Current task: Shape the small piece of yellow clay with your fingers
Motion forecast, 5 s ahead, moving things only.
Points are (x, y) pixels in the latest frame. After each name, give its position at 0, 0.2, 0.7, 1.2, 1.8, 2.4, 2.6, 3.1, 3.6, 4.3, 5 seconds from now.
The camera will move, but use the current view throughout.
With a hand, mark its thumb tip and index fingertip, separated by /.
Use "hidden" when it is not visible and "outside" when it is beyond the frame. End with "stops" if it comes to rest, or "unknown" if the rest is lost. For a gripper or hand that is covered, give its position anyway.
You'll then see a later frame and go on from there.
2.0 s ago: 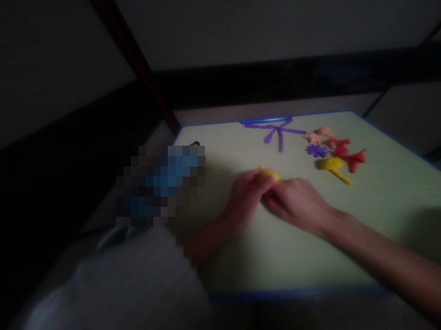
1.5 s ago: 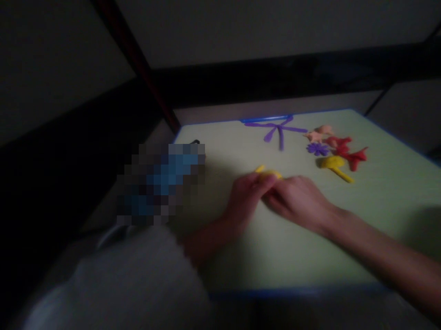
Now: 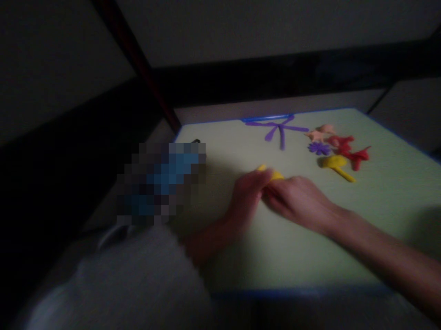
left hand: (271, 175)/(271, 185) (278, 178)/(277, 185) (273, 176)/(276, 177) (278, 177)/(275, 179) stops

